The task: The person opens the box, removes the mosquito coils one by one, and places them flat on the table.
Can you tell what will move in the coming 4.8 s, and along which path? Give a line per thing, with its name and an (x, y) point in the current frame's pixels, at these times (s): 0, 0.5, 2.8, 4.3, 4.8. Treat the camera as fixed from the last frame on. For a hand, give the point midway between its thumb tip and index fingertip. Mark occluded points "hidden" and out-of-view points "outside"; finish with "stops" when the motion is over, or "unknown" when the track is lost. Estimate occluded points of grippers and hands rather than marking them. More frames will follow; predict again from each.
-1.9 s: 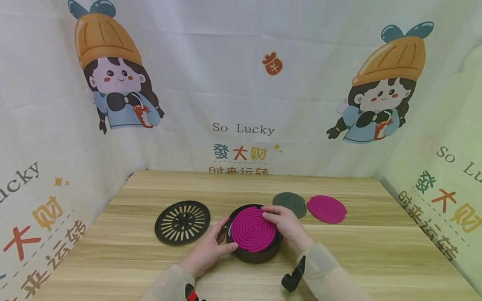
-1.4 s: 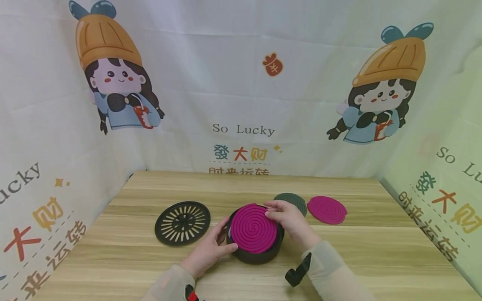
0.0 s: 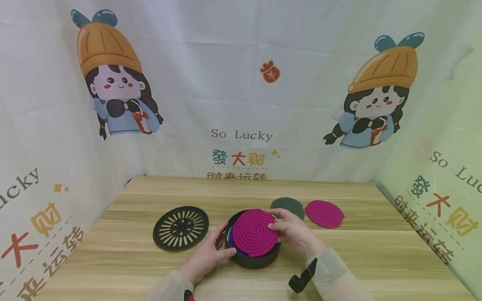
pink mosquito coil: (255, 232) (268, 219) (367, 218) stops
right hand: (259, 213) (273, 206) (352, 218) (362, 227) (360, 227)

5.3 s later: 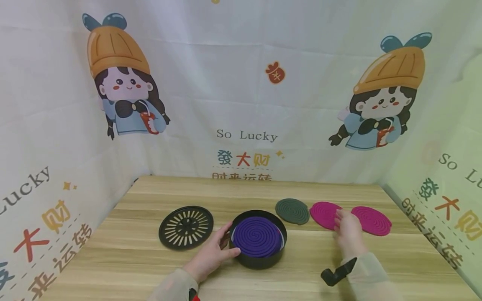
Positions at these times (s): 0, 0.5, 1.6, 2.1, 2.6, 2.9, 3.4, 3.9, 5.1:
right hand: (321, 204) (277, 211) (257, 217) (257, 216) stops

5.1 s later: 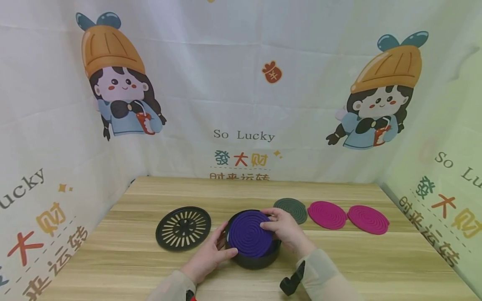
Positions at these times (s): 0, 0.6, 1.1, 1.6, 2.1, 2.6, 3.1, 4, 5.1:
purple mosquito coil: (251, 233) (250, 225) (291, 220) (306, 231) (302, 240) (302, 243) stops
right hand: (253, 214) (256, 207) (292, 208) (307, 218) (304, 225) (307, 228) (307, 230) (288, 211) (249, 214)

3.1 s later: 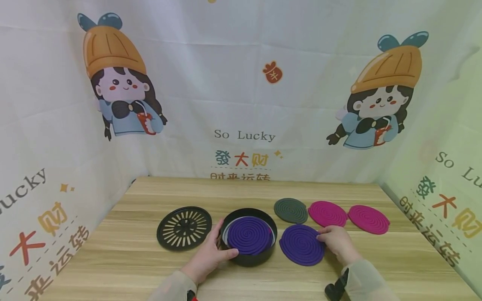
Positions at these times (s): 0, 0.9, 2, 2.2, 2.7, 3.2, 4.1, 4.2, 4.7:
right hand: (308, 230) (288, 211) (250, 214) (250, 216) (249, 216) (249, 216) (249, 217) (249, 217) (249, 213)

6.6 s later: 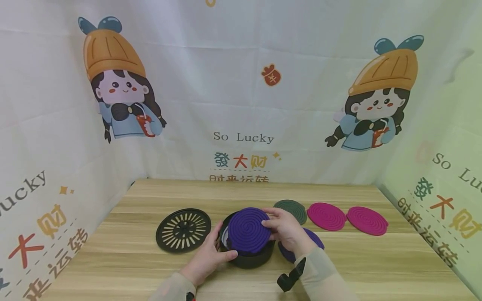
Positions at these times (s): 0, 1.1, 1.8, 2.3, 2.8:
purple mosquito coil: (249, 230) (308, 228) (342, 242) (348, 247) (347, 249)
right hand: (255, 211) (308, 214) (340, 228) (346, 233) (348, 235)

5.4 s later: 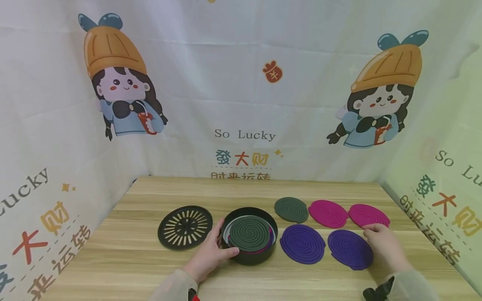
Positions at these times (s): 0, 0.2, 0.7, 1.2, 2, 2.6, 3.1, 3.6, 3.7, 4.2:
right hand: (346, 222) (322, 213) (264, 204) (248, 208) (248, 212) (248, 207) (248, 205) (245, 210) stops

